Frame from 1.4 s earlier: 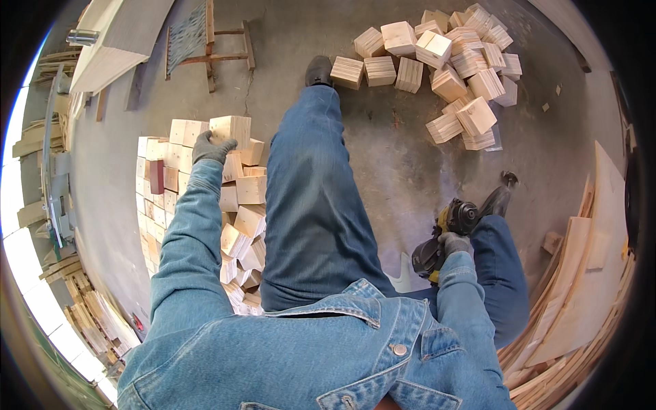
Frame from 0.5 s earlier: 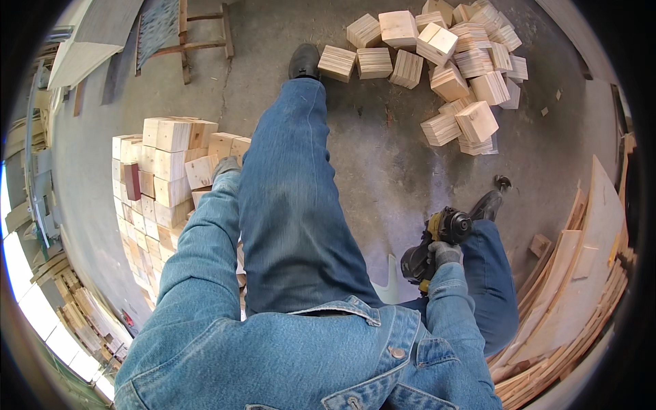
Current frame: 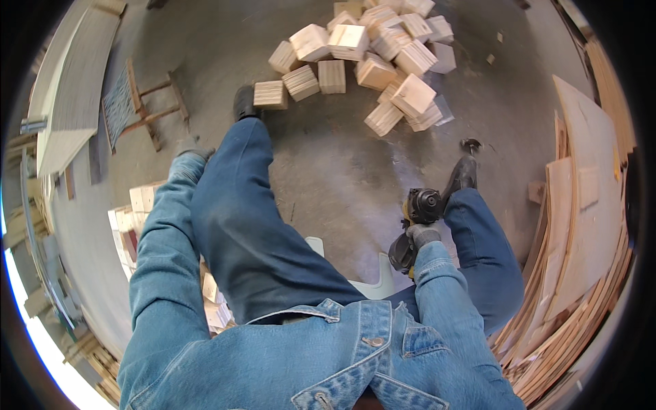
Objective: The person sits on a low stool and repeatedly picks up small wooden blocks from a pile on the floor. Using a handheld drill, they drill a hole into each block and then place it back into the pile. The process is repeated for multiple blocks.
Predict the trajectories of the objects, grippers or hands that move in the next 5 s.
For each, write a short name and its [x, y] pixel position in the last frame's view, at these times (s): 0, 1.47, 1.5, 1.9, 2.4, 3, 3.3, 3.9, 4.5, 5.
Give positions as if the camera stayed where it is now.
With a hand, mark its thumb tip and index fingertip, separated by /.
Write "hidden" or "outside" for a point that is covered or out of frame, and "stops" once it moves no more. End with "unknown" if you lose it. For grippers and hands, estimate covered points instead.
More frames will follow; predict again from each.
black and yellow power tool: [418, 217] [411, 218] [414, 220] [405, 218] [407, 217] [407, 202] [413, 198] [400, 176] [421, 178] [410, 208]
plywood block: [271, 95] [285, 131] [295, 134] [357, 164] [361, 157] [368, 154] stops
left hand: [210, 149]/[197, 136] [282, 133]/[275, 108] [290, 136]/[284, 112] [355, 165]/[346, 149] [350, 158]/[345, 157] [345, 112]/[336, 99] [315, 90]/[308, 68] [315, 97]/[304, 62] [322, 110]/[313, 72] [340, 132]/[337, 105]
right hand: [407, 233]/[409, 231] [403, 235]/[405, 228] [404, 235]/[406, 228] [398, 234]/[398, 227] [400, 236]/[401, 228] [401, 221]/[407, 209] [400, 212]/[402, 205] [387, 201]/[394, 186] [409, 200]/[412, 196] [403, 213]/[406, 206]

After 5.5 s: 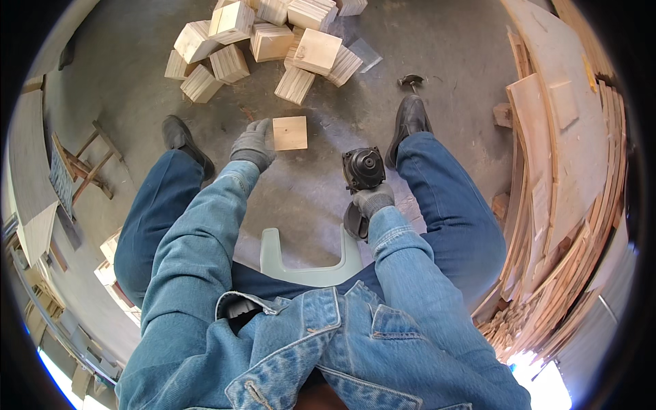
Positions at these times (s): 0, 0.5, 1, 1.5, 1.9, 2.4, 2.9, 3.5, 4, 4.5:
black and yellow power tool: [363, 175] [366, 177] [366, 176] [365, 177] [366, 176] [360, 166] [356, 160] [319, 151] [366, 159] [365, 171]
plywood block: [290, 133] [295, 142] [303, 153] [295, 125] [294, 137] stops
left hand: [271, 153]/[266, 120] [282, 152]/[281, 129] [295, 168]/[290, 136] [299, 157]/[300, 130] [295, 170]/[301, 155] [247, 103]/[242, 87] [141, 133]/[133, 115] [154, 150]/[139, 118] [173, 143]/[162, 111] [231, 156]/[229, 128]
right hand: [358, 195]/[359, 189] [362, 200]/[364, 189] [361, 199]/[363, 194] [360, 198]/[362, 192] [361, 197]/[362, 193] [352, 185]/[357, 167] [350, 185]/[350, 178] [316, 176]/[321, 157] [355, 186]/[362, 174] [356, 191]/[360, 180]

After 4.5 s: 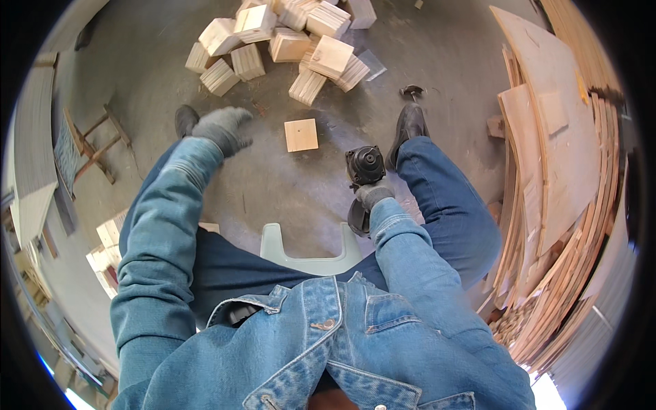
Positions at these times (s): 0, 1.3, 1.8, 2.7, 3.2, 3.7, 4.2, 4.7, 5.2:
black and yellow power tool: [365, 171] [367, 174] [368, 172] [364, 175] [361, 166] [353, 167] [354, 173] [354, 180] [357, 178]
plywood block: [301, 135] [296, 137] [130, 82] [167, 228] hidden hidden hidden hidden hidden
left hand: [246, 141]/[246, 117] [293, 158]/[281, 131] [123, 108]/[92, 86] [177, 241]/[160, 237] [146, 199]/[136, 196] [182, 96]/[172, 73] [296, 119]/[277, 81] [318, 107]/[294, 73] [296, 104]/[281, 87]
right hand: [356, 189]/[360, 180] [363, 192]/[367, 184] [363, 191]/[365, 189] [359, 192]/[365, 191] [356, 173]/[361, 160] [350, 182]/[354, 172] [355, 196]/[357, 190] [357, 204]/[355, 196] [359, 200]/[358, 194]

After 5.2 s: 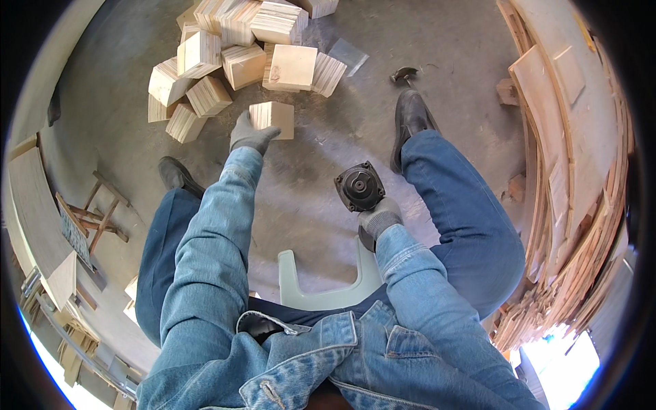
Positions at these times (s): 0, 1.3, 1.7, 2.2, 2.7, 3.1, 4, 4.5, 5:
black and yellow power tool: [360, 191] [365, 178] [366, 182] [339, 170] [328, 164] [363, 164] [376, 179] stops
plywood block: [273, 120] [294, 150] [294, 150] [294, 150] [294, 150] [294, 150] [294, 150] [299, 151] [314, 179]
left hand: [272, 128]/[252, 113] [231, 129]/[235, 129] [103, 206]/[99, 178] [138, 213]/[120, 184] [148, 222]/[127, 188] [157, 217]/[137, 186] [256, 181]/[252, 146] [291, 166]/[283, 136] [308, 193]/[300, 163]
right hand: [367, 216]/[365, 207] [365, 204]/[366, 195] [359, 202]/[358, 189] [339, 200]/[341, 193] [330, 191]/[331, 177] [360, 191]/[363, 183] [370, 190]/[370, 180] [373, 198]/[369, 191] [370, 204]/[373, 198]

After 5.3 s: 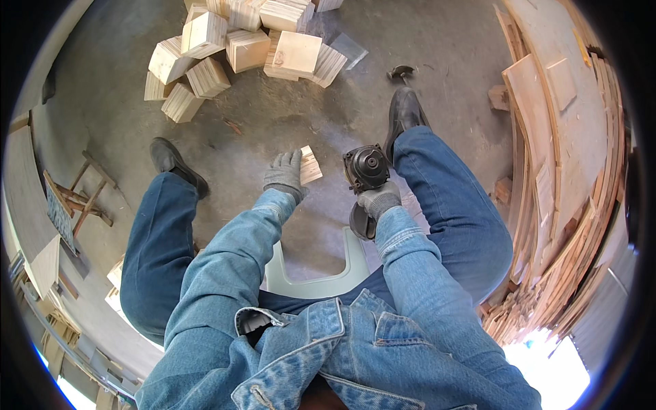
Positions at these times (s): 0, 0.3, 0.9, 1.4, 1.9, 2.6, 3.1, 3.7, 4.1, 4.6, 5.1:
black and yellow power tool: [366, 174] [367, 175] [367, 175] [365, 172] [360, 164] [351, 169] [323, 160] [357, 155] [350, 168] [365, 165] [360, 173]
plywood block: [308, 165] [306, 164] [283, 129] [291, 144] stops
left hand: [303, 186]/[296, 151] [297, 178]/[296, 149] [287, 158]/[283, 125] [290, 168]/[290, 143] [232, 130]/[222, 112] [141, 189]/[122, 161] [140, 205]/[119, 173] [150, 198]/[131, 164] [169, 193]/[153, 155] [214, 195]/[208, 162] [273, 172]/[267, 132]
right hand: [360, 197]/[363, 192] [361, 200]/[363, 194] [361, 198]/[363, 191] [359, 190]/[360, 187] [356, 193]/[358, 190] [345, 192]/[346, 183] [320, 190]/[324, 169] [352, 182]/[355, 174] [346, 183]/[350, 166] [358, 175]/[355, 167] [355, 178]/[354, 170]

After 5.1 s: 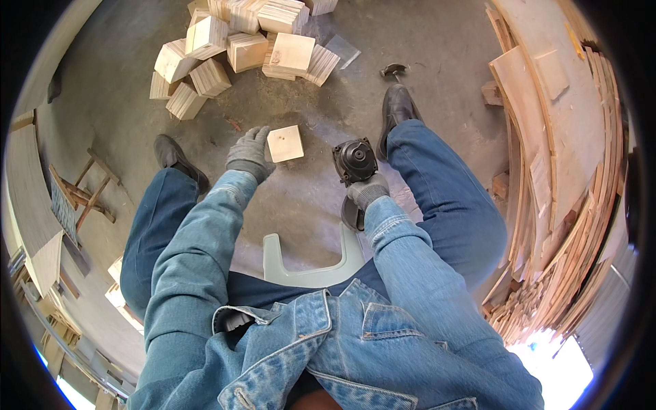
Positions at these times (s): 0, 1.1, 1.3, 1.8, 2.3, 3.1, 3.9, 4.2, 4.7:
black and yellow power tool: [355, 167] [353, 164] [353, 160] [348, 154] [353, 159] [360, 163] [359, 161] [353, 158] [345, 155]
plywood block: [285, 143] [281, 120] [280, 112] [115, 154] [58, 238] [174, 276] [180, 285] hidden hidden
left hand: [271, 166]/[265, 128] [272, 156]/[265, 108] [265, 166]/[263, 86] [123, 210]/[108, 120] [68, 279]/[66, 238] [179, 285]/[174, 287] [182, 295]/[171, 301] [143, 250]/[133, 250] [145, 121]/[124, 96]
right hand: [350, 172]/[349, 165] [350, 188]/[351, 181] [351, 183]/[352, 170] [343, 172]/[344, 157] [350, 177]/[352, 175] [354, 180]/[357, 178] [355, 178]/[358, 178] [349, 173]/[350, 163] [345, 180]/[350, 167]

